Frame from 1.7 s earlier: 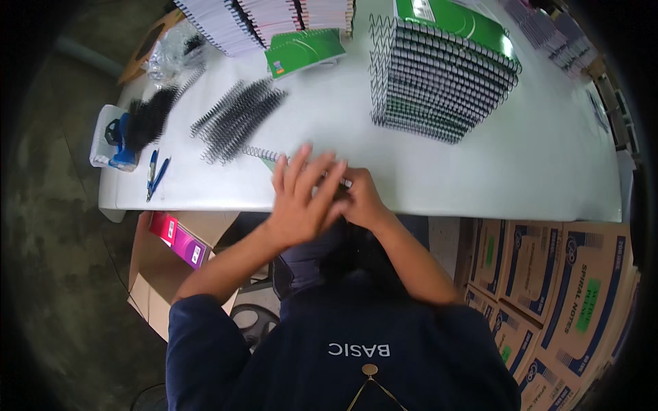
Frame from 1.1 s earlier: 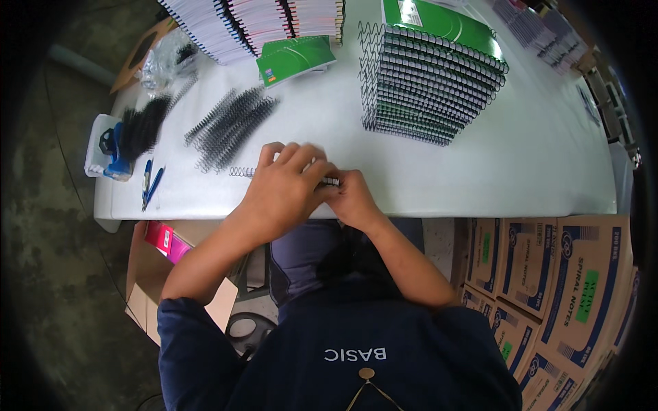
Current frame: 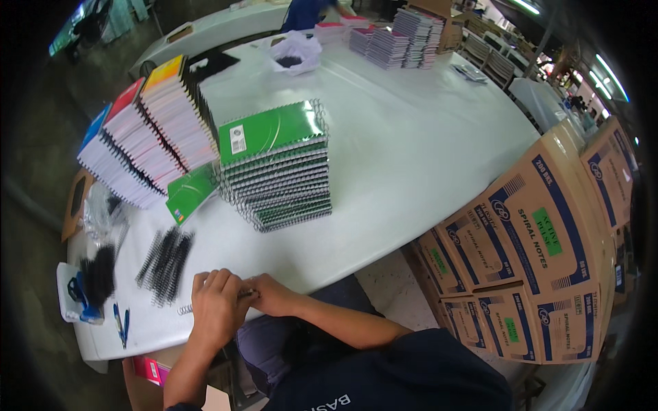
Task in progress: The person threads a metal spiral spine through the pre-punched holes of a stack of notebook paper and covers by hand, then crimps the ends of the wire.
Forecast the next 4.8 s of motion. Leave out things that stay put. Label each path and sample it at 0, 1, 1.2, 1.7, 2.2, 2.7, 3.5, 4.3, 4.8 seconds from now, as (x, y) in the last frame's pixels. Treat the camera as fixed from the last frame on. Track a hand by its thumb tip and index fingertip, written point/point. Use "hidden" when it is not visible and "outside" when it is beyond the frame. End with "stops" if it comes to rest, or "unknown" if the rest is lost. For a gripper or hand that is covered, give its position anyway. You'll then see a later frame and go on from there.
green notebook: (226, 302) (277, 129) stops
black wire spiral: (218, 301) (281, 106) (275, 104) (268, 108) stops
green notebook: (192, 195) (192, 195) (192, 195) (192, 195) (192, 206) (227, 264) (227, 255) stops
black wire spiral: hidden hidden hidden hidden hidden hidden (167, 267) (178, 278) (176, 276)
left hand: (248, 300)/(243, 286) (289, 152)/(281, 120) (231, 133)/(213, 125) (206, 136)/(213, 149) (187, 236)/(188, 221) (218, 280)/(208, 264) (185, 253)/(176, 254) (185, 261)/(192, 272) (189, 258)/(189, 266)
right hand: (241, 300)/(235, 294) (320, 139)/(337, 111) (324, 139)/(336, 114) (318, 123)/(328, 116) (260, 241)/(244, 244) (235, 260)/(222, 251) (239, 257)/(223, 249) stops

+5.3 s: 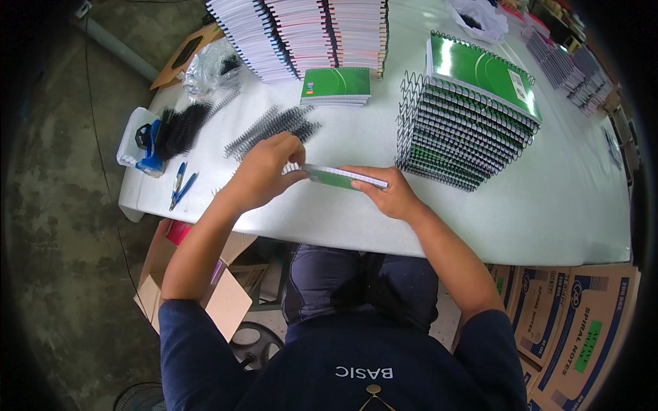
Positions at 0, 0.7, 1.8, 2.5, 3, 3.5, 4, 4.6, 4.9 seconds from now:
green notebook: (343, 178) (332, 191) (311, 237) (318, 227) (318, 224) (332, 235) (328, 235) (322, 214) (318, 211)
black wire spiral: (259, 177) (268, 176) (268, 214) (282, 199) (270, 196) (278, 208) (294, 211) (315, 201) (312, 202)
left hand: (303, 174)/(304, 154) (295, 197)/(293, 177) (292, 227)/(231, 185) (331, 272)/(305, 219) (320, 206)/(292, 200) (334, 295)/(323, 240) (349, 268)/(324, 203) (351, 236)/(359, 212) (349, 230)/(357, 213)
right hand: (354, 185)/(342, 168) (350, 196)/(332, 180) (334, 248)/(307, 224) (324, 238)/(313, 211) (319, 234)/(310, 213) (339, 238)/(318, 214) (337, 235)/(321, 211) (336, 229)/(329, 210) (336, 222)/(331, 215)

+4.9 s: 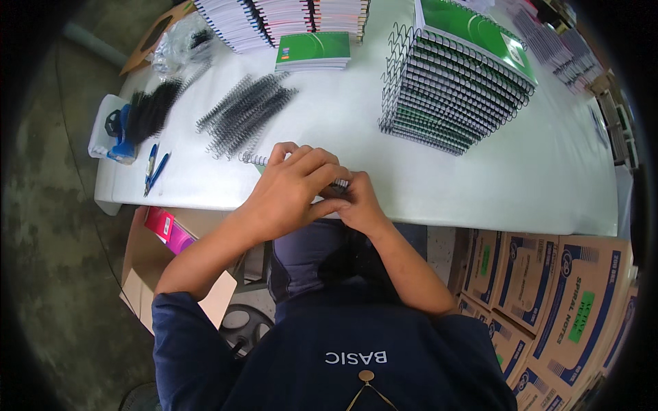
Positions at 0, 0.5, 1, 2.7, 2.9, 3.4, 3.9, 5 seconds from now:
green notebook: (300, 179) (319, 191) (483, 35) (477, 34) stops
black wire spiral: (293, 170) (298, 170) (474, 52) stops
green notebook: (314, 47) (314, 47) (314, 47) (292, 156) (299, 157) (297, 146) (316, 143) (331, 150)
black wire spiral: hidden hidden hidden hidden hidden (248, 119) (245, 116) (243, 152)
left hand: (335, 196)/(344, 177) (345, 188)/(349, 150) (451, 48)/(438, 9) (283, 170)/(281, 153) (283, 171)/(282, 154) (253, 124)/(244, 119) (247, 126)/(256, 123) (278, 151)/(280, 134)
right hand: (320, 190)/(314, 182) (333, 185)/(338, 151) (538, 105)/(536, 69) (320, 172)/(309, 152) (325, 169)/(309, 148) (327, 154)/(311, 136) (336, 148)/(325, 130) (340, 153)/(326, 138)

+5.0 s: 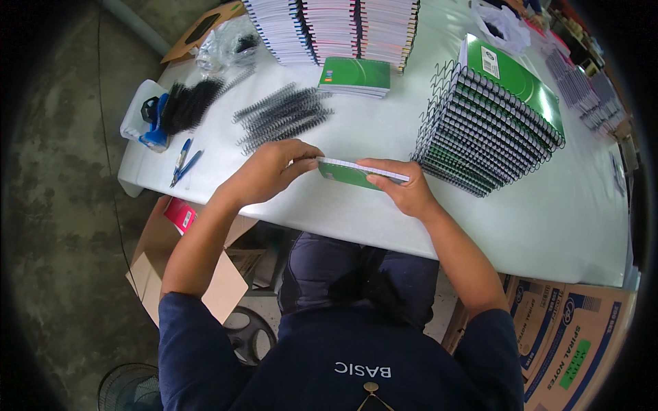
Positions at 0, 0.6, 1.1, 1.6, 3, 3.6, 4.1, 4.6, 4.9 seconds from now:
green notebook: (361, 175) (348, 176) (350, 183) (347, 203) (346, 192) (338, 194) (337, 194) (334, 196) (331, 202)
black wire spiral: (278, 164) (269, 147) (284, 165) (284, 183) (324, 179) (317, 182) (333, 183) (329, 184) (324, 195)
left hand: (312, 169)/(315, 153) (306, 174)/(305, 159) (302, 184)/(307, 164) (322, 207)/(264, 155) (386, 255)/(362, 191) (381, 205)/(366, 181) (375, 235)/(368, 192) (368, 205)/(379, 190) (375, 208)/(370, 198)
right hand: (370, 180)/(359, 164) (360, 186)/(348, 168) (361, 189)/(347, 174) (355, 206)/(339, 187) (358, 213)/(344, 188) (352, 213)/(345, 207) (354, 205)/(345, 191) (356, 207)/(350, 200) (353, 208)/(346, 200)

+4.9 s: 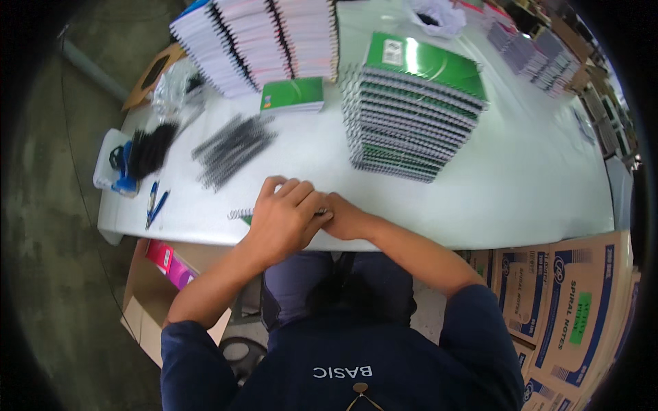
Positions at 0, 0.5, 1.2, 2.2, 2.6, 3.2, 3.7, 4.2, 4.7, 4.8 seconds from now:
green notebook: (285, 218) (402, 46) (432, 63) stops
black wire spiral: (278, 213) (453, 7) (432, 41) stops
green notebook: (292, 92) (292, 92) (292, 92) (293, 101) (309, 208) (323, 199) stops
black wire spiral: hidden hidden hidden hidden hidden (237, 168) (245, 179) (255, 186) (252, 183) (249, 184)
left hand: (324, 215)/(317, 207) (398, 96)/(358, 35) (369, 33)/(364, 52) (283, 128)/(288, 113) (294, 215)/(287, 186) (252, 156)/(239, 153) (247, 164)/(244, 155) (273, 179)/(270, 187) (283, 184)/(280, 169) (282, 190)/(283, 171)
right hand: (309, 220)/(301, 213) (519, 128)/(515, 72) (486, 85)/(483, 80) (396, 183)/(382, 177) (328, 207)/(316, 190) (336, 203)/(326, 187) (337, 200)/(329, 183) (338, 199)/(330, 182) (335, 202)/(327, 186) (335, 202)/(327, 188)

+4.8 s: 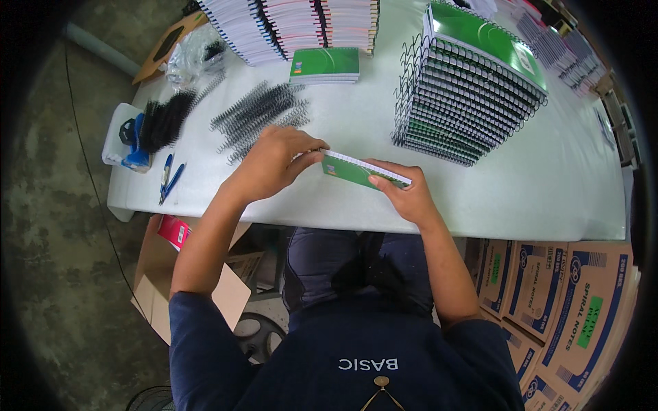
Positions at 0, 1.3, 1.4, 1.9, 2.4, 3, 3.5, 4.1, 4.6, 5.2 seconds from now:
green notebook: (365, 171) (340, 222) (333, 220) (332, 221) (324, 195) (316, 194) (314, 194) (315, 198) (497, 172) (494, 161)
black wire spiral: (280, 155) (273, 195) (272, 186) (287, 199) (314, 184) (305, 186) (305, 185) (303, 196) (467, 130) (453, 123)
left hand: (317, 163)/(319, 142) (326, 244)/(280, 184) (338, 249)/(304, 186) (351, 240)/(318, 201) (356, 264)/(341, 204) (349, 199)/(352, 187) (351, 198)/(355, 189) (349, 205)/(348, 190) (522, 171)/(523, 131) (495, 143)/(501, 105)
right hand: (373, 179)/(365, 163) (349, 221)/(333, 202) (349, 221)/(334, 200) (341, 222)/(325, 200) (335, 214)/(325, 187) (337, 202)/(331, 192) (335, 200)/(333, 194) (336, 205)/(336, 199) (492, 183)/(502, 135) (506, 160)/(519, 115)

